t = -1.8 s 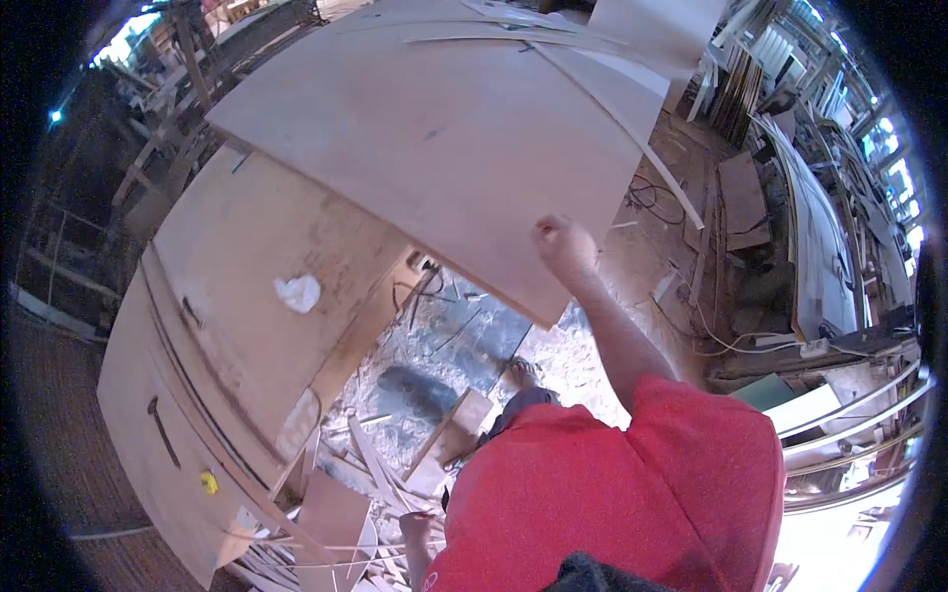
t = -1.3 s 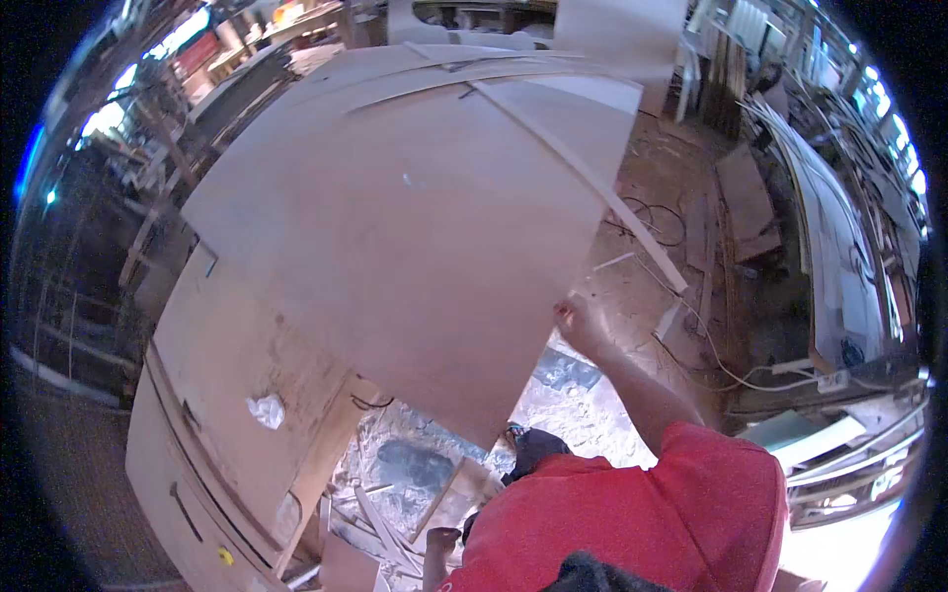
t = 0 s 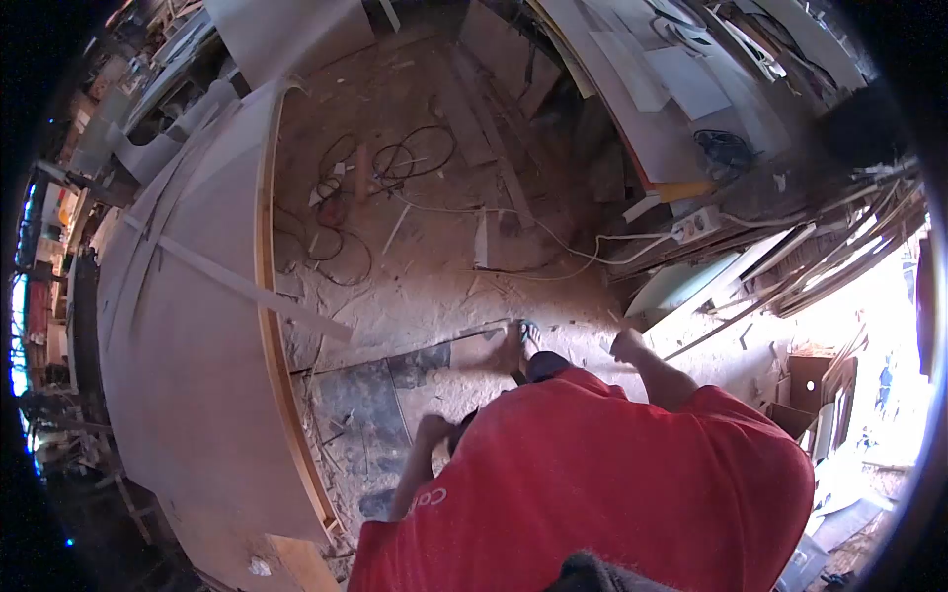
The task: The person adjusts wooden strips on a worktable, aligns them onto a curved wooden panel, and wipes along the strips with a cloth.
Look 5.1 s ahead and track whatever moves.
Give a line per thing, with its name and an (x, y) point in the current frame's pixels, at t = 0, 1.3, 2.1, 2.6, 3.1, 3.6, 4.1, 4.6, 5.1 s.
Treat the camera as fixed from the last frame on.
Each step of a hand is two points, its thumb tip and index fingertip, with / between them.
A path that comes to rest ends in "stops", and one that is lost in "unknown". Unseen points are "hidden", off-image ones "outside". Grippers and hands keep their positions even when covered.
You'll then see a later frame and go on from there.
wide plywood strip: (148, 237) (148, 237) (148, 237) (148, 237) (173, 161) (189, 158) (205, 203) (187, 250) (195, 290)
left hand: (454, 427)/(445, 426) (353, 208)/(350, 213) (334, 180)/(333, 187) (369, 200)/(371, 205) (384, 175)/(385, 183) (332, 182)/(337, 189) (289, 191)/(305, 201) (252, 232)/(239, 241) (262, 282)/(250, 294)
right hand: (612, 355)/(612, 349) (499, 150)/(505, 151) (404, 92)/(405, 93) (237, 92)/(233, 90) (223, 103)/(208, 108) (240, 118)/(243, 141) (251, 170)/(264, 198) (239, 225)/(219, 236) (246, 253)/(232, 269)

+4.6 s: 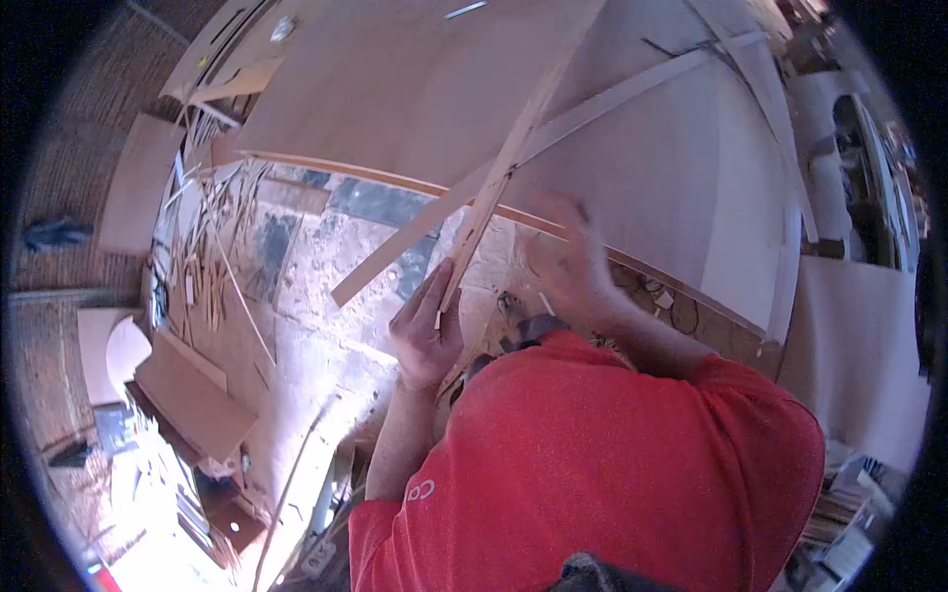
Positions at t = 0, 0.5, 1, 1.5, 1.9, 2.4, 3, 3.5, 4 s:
wide plywood strip: (518, 136) (432, 153) (303, 218) (259, 203) (258, 183) (226, 125) (202, 114) (199, 106) (215, 96)
left hand: (449, 289)/(445, 262) (328, 302)/(317, 280) (205, 382)/(195, 369) (167, 345)/(167, 335) (143, 298)/(146, 296) (167, 307)/(174, 304) (160, 281)/(165, 283) (135, 234)/(139, 240) (146, 221)/(149, 227)
right hand: (521, 245)/(536, 195) (430, 260)/(404, 234) (240, 311)/(218, 301) (281, 187)/(291, 180) (277, 147)/(287, 135) (178, 139)/(188, 132) (166, 139)/(174, 131) (186, 111)/(201, 98) (196, 105)/(211, 85)

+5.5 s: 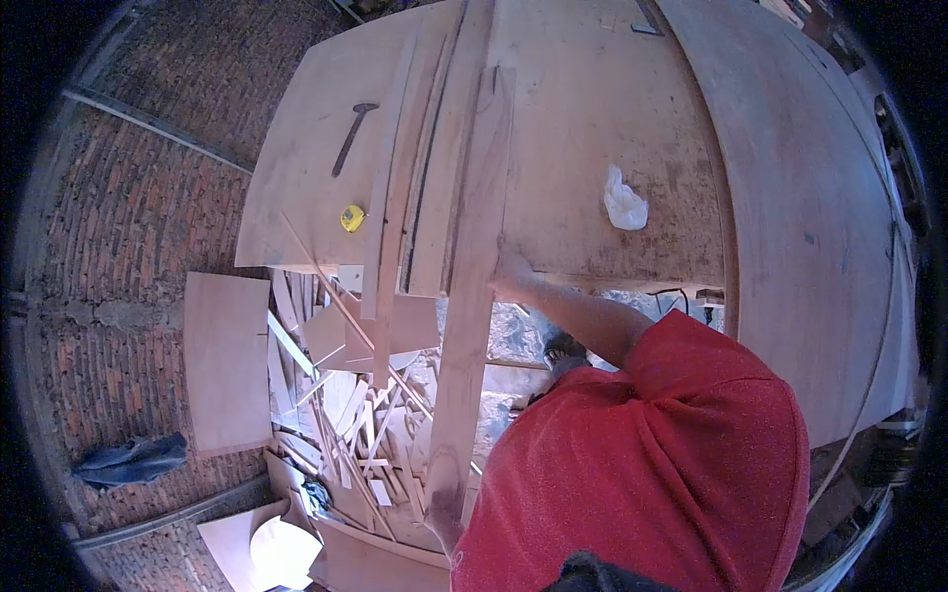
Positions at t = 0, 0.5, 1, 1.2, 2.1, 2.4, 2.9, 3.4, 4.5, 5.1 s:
wide plywood strip: (476, 259) (476, 248) (476, 250) (475, 263) (470, 296) (474, 259) (480, 204) (485, 163) (471, 189) (476, 144)
left hand: (434, 486)/(436, 484) (436, 468)/(438, 465) (443, 456)/(446, 450) (445, 455)/(453, 448) (449, 445)/(452, 439) (451, 426)/(451, 421) (458, 379)/(455, 371) (460, 324)/(466, 322) (453, 316)/(443, 297) (456, 290)/(451, 268)
right hand: (494, 277)/(505, 230) (491, 241)/(494, 216) (488, 250)/(495, 226) (492, 319)/(493, 283) (477, 384)/(482, 345) (482, 354)/(486, 317) (492, 296)/(495, 259) (496, 244)/(495, 210) (486, 327)/(487, 294) (489, 285)/(489, 252)

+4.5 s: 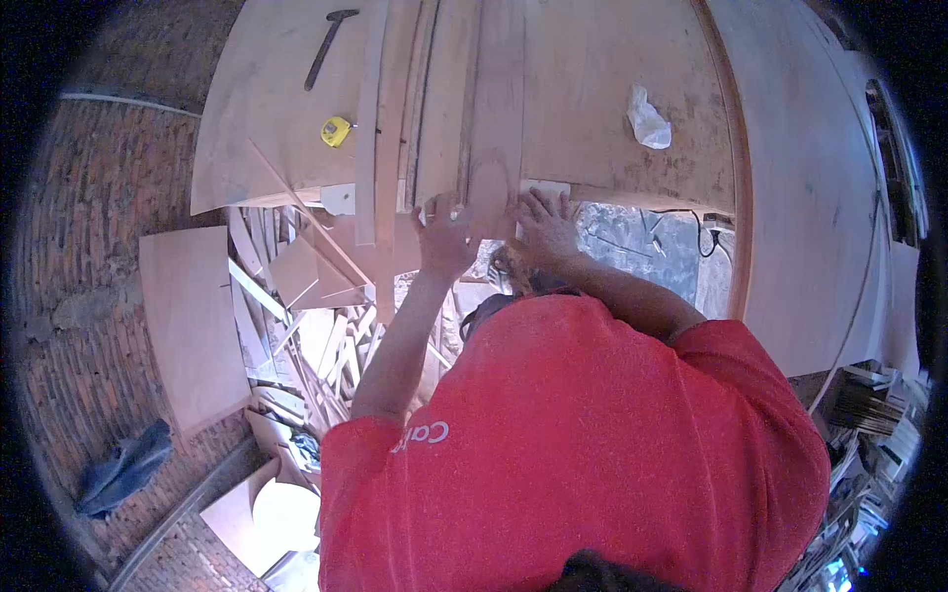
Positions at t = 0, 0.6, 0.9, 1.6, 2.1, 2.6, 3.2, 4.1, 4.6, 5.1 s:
wide plywood strip: (501, 89) (506, 42) (507, 13) outside outside outside outside outside stops
left hand: (482, 231)/(468, 209) (480, 201)/(472, 176) (475, 165)/(472, 145) (480, 101)/(477, 95) (480, 64)/(476, 70) (481, 49)/(477, 54) (483, 27)/(480, 32) (486, 1)/(483, 3) outside outside
right hand: (514, 242)/(514, 205) (516, 195)/(516, 159) (520, 162)/(520, 122) (528, 100)/(525, 72) (527, 67)/(526, 46) (526, 52)/(526, 31) (526, 33)/(528, 17) (524, 7)/outside outside outside

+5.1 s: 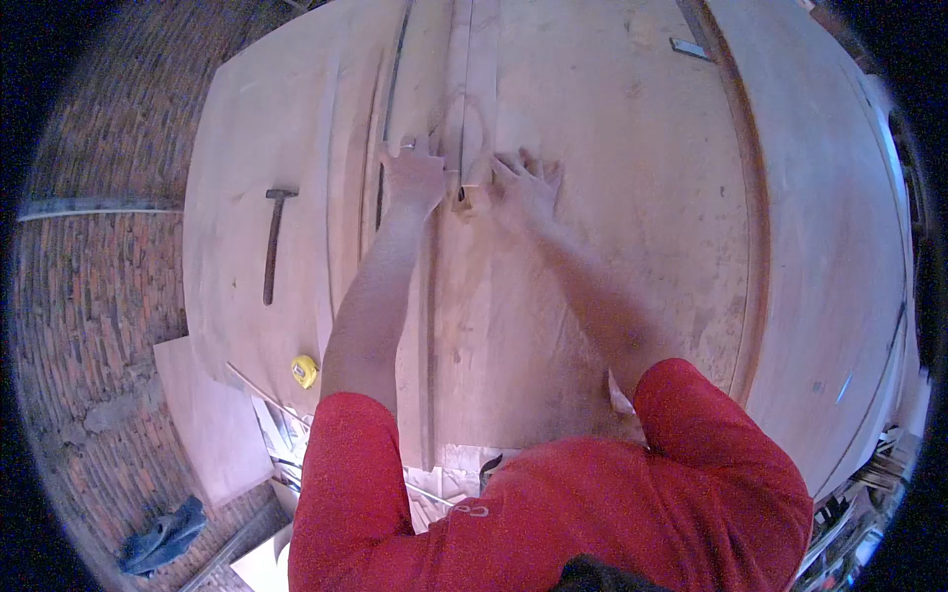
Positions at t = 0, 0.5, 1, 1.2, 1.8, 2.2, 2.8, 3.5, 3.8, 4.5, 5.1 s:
wide plywood strip: (474, 62) (485, 64) (488, 64) (491, 60) (511, 46) (516, 36) (511, 25) (505, 464) (494, 523) (507, 498) (493, 453)
narrow plywood strip: hidden (459, 53) (461, 50) (461, 50) (462, 40) (441, 20) (285, 127) (326, 298) stops
left hand: (440, 161)/(435, 157) (438, 143)/(434, 142) (409, 96)/(405, 94) (378, 59)/(377, 56) (476, 50)/(455, 33) (448, 29)/(431, 14) (272, 350)/(264, 341) (455, 515)/(465, 502) (482, 537)/(507, 532) (508, 534)/(506, 513) (477, 579)/(472, 572)
right hand: (491, 184)/(496, 158) (493, 184)/(498, 159) (496, 183)/(498, 157) (504, 174)/(507, 153) (530, 159)/(533, 147) (533, 154)/(537, 142) (555, 161)/(556, 158) (532, 533)/(523, 530) (511, 556)/(502, 557) (514, 524)/(513, 506) (526, 454)/(523, 438)

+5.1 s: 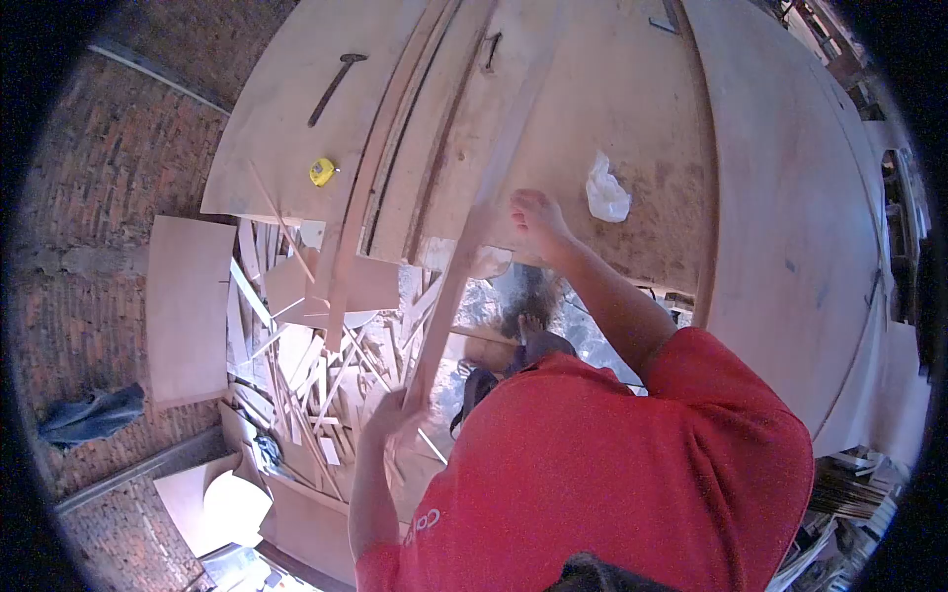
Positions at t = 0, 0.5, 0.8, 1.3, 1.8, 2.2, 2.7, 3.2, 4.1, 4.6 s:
wide plywood strip: (481, 207) (453, 268) (420, 285) (424, 262) (428, 242) (436, 214) (443, 198) (446, 184) (456, 146) (450, 154)
left hand: (429, 406)/(423, 404) (389, 498)/(381, 494) (390, 502)/(385, 500) (382, 476)/(381, 493) (381, 457)/(380, 476) (383, 434)/(380, 455) (391, 416)/(386, 439) (393, 389)/(394, 414) (411, 306)/(412, 337) (416, 299)/(413, 328)
right hand: (513, 199)/(510, 198) (452, 258)/(472, 235) (426, 270)/(446, 245) (430, 268)/(438, 243) (436, 246)/(444, 207) (449, 221)/(452, 179) (449, 198)/(465, 169) (431, 283)/(441, 255) (445, 184)/(465, 156) (427, 280)/(442, 233)

